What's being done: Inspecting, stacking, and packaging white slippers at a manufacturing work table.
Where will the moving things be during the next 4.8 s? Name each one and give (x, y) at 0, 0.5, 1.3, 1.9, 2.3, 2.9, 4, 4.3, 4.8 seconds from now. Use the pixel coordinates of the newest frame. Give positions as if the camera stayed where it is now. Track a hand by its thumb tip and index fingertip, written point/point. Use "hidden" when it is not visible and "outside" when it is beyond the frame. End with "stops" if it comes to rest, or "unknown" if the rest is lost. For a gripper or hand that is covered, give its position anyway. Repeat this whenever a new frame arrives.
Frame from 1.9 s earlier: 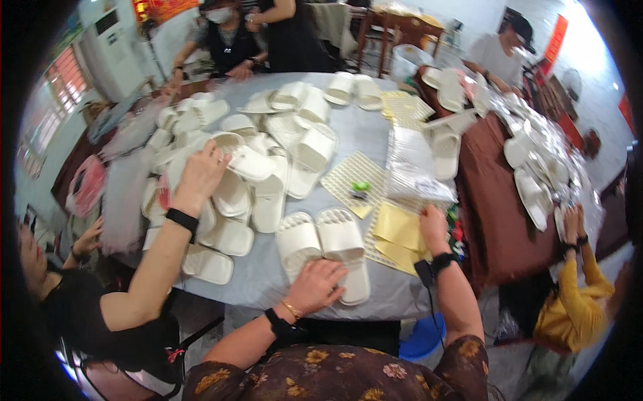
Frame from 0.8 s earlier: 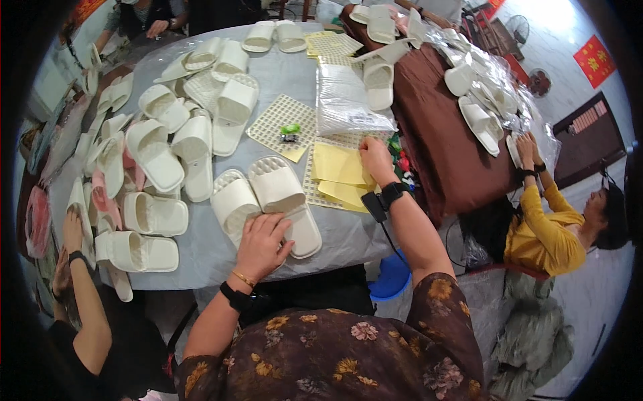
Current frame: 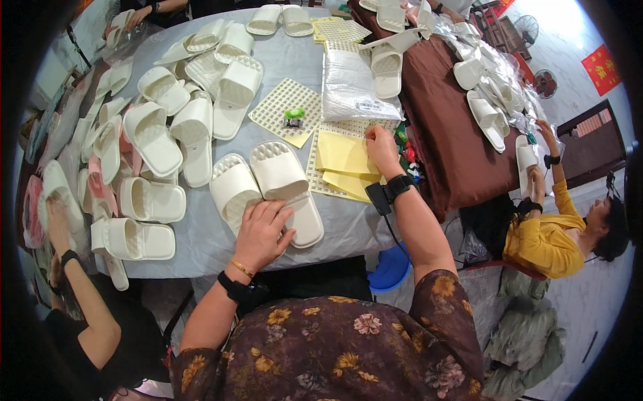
white slide slipper: (236, 194) (236, 194) (236, 194) (236, 194) (236, 194) (236, 194) (126, 147) (116, 137) (116, 137)
white slide slipper: (286, 190) (286, 190) (286, 190) (284, 189) (285, 187) (285, 190) (178, 135) (192, 91) (192, 91)
left hand: (291, 232)/(289, 211) (291, 231)/(289, 210) (292, 230)/(290, 209) (293, 231)/(289, 209) (293, 230)/(293, 209) (289, 232)/(290, 209) (185, 140)/(160, 129) (202, 167)/(187, 147) (246, 221)/(238, 200)
right hand: (368, 139)/(368, 135) (369, 140)/(367, 137) (350, 168)/(350, 161) (306, 209)/(303, 204) (307, 206)/(301, 199) (320, 208)/(319, 202) (322, 205)/(320, 200) (329, 208)/(327, 206) (449, 160)/(452, 155)

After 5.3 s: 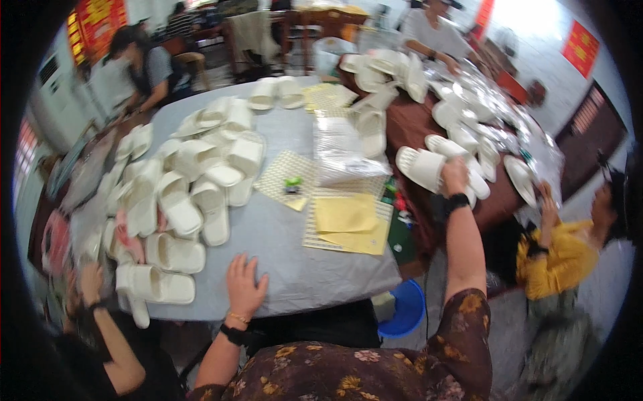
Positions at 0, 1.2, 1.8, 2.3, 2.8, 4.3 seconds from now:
white slide slipper: (430, 171) (253, 277) (247, 268) stops
white slide slipper: (460, 162) (295, 253) (291, 251) (292, 249) (297, 250) (290, 249)
left hand: (265, 275)/(254, 258) (245, 271)/(230, 253) (305, 289)/(302, 267) (303, 290)/(301, 269) (313, 297)/(311, 273) (305, 296)/(302, 273)
right hand: (453, 165)/(458, 165) (320, 251)/(317, 244) (318, 267)/(316, 264) (314, 267)/(316, 263) (375, 238)/(377, 236) (388, 234)/(389, 231)

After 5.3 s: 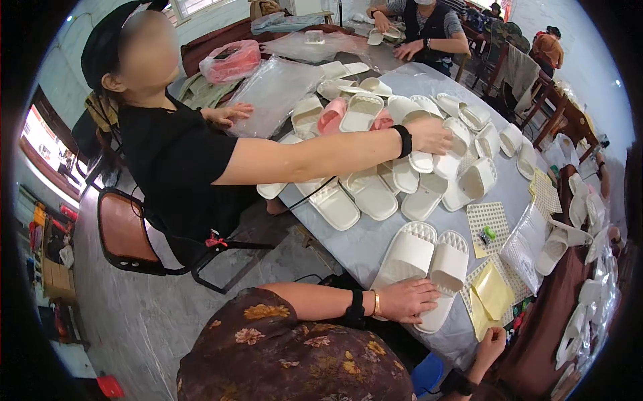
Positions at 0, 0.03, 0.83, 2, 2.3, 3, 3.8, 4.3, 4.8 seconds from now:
white slide slipper: (406, 263) (406, 263) (406, 263) (406, 263) (406, 263) (406, 263) (398, 236) (376, 110) (376, 110)
white slide slipper: (445, 276) (445, 276) (445, 276) (440, 274) (439, 273) (438, 275) (426, 263) (406, 149) (406, 149)
left hand: (420, 321)/(435, 303) (420, 321)/(436, 303) (418, 319)/(433, 303) (412, 318)/(430, 301) (412, 318)/(431, 300) (410, 311)/(425, 297) (433, 281)/(421, 258) (425, 157)/(417, 136) (381, 266)/(391, 246)
right hand: (490, 332)/(490, 333) (490, 331)/(490, 332) (460, 308)/(461, 310) (436, 297)/(438, 298) (436, 295)/(442, 293) (450, 293)/(454, 291) (452, 307)/(453, 306) (454, 306)/(454, 306) (487, 312)/(487, 311)

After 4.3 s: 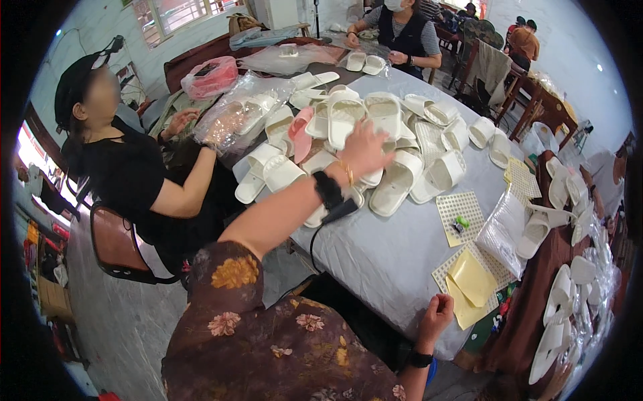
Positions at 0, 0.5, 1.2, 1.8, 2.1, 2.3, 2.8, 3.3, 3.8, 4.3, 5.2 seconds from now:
white slide slipper: (549, 349) (549, 349) (552, 337) hidden hidden hidden (438, 278) (388, 264) (397, 261) (392, 249) (391, 243)
white slide slipper: hidden hidden hidden hidden hidden hidden (466, 254) (432, 268) (424, 270) (423, 268) (421, 266)
left hand: (392, 154)/(384, 135) (358, 261)/(366, 241) (363, 262)/(370, 246) (375, 268)/(380, 251) (380, 266)/(382, 249) (382, 266)/(384, 249) (388, 302)/(397, 269) (383, 254)/(384, 222) (391, 269)/(409, 247) (397, 295)/(415, 278) (395, 293)/(414, 281)
right hand: (436, 297)/(436, 298) (469, 301)/(470, 300) (553, 350)/(560, 345) (548, 296)/(547, 291) (495, 239)/(491, 232) (469, 222)/(464, 215) (470, 274)/(472, 263) (432, 289)/(447, 280) (410, 302)/(431, 290) (417, 296)/(424, 290) (423, 288)/(428, 286)

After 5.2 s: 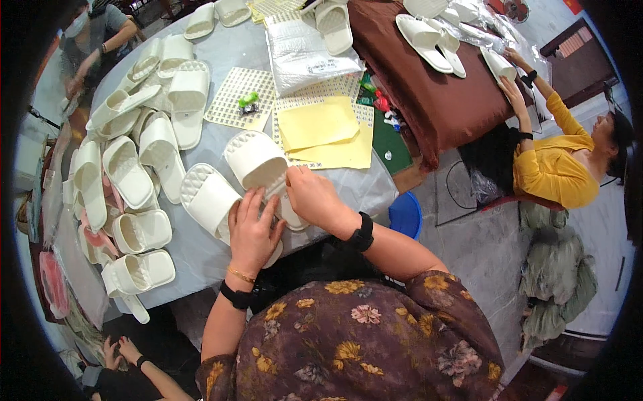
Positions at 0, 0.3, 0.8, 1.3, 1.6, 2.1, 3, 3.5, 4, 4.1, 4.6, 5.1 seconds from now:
left hand: (279, 223)/(275, 198) (284, 230)/(283, 204) (288, 231)/(284, 200) stops
right hand: (291, 188)/(292, 181) (300, 168)/(301, 167) (333, 134)/(332, 130) (328, 101)/(325, 99) (330, 98)/(327, 98) (324, 101)/(322, 99) (329, 102)/(326, 98) (328, 103)/(327, 100) (325, 115)/(324, 114) (310, 151)/(309, 149) (291, 195)/(293, 192) (289, 183)/(290, 170)

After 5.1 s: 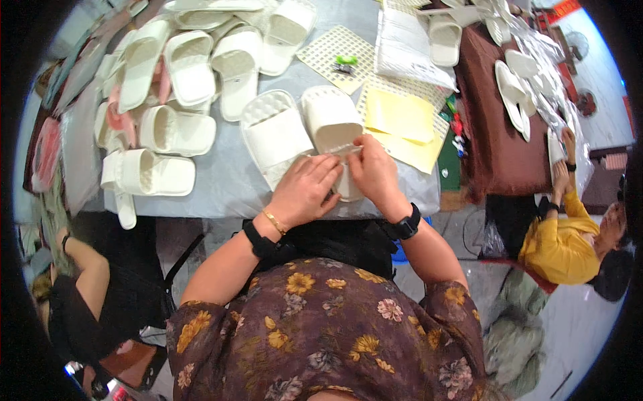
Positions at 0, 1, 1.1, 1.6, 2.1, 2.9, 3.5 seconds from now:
white slide slipper: (278, 138) (290, 131) (271, 123) (128, 34) (164, 61) stops
white slide slipper: (335, 135) (320, 143) (309, 131) (175, 32) (202, 27) stops
left hand: (335, 194)/(341, 168) (316, 165)/(288, 131) (311, 156)/(279, 117) (170, 51)/(153, 34) (188, 90)/(173, 63) (223, 154)/(215, 127) (261, 186)/(254, 161)
right hand: (352, 155)/(357, 143) (355, 167)/(355, 161) (364, 166)/(363, 161) (354, 164)/(353, 159) (462, 129)/(462, 123) (500, 124)/(508, 127) (506, 117)/(517, 113)

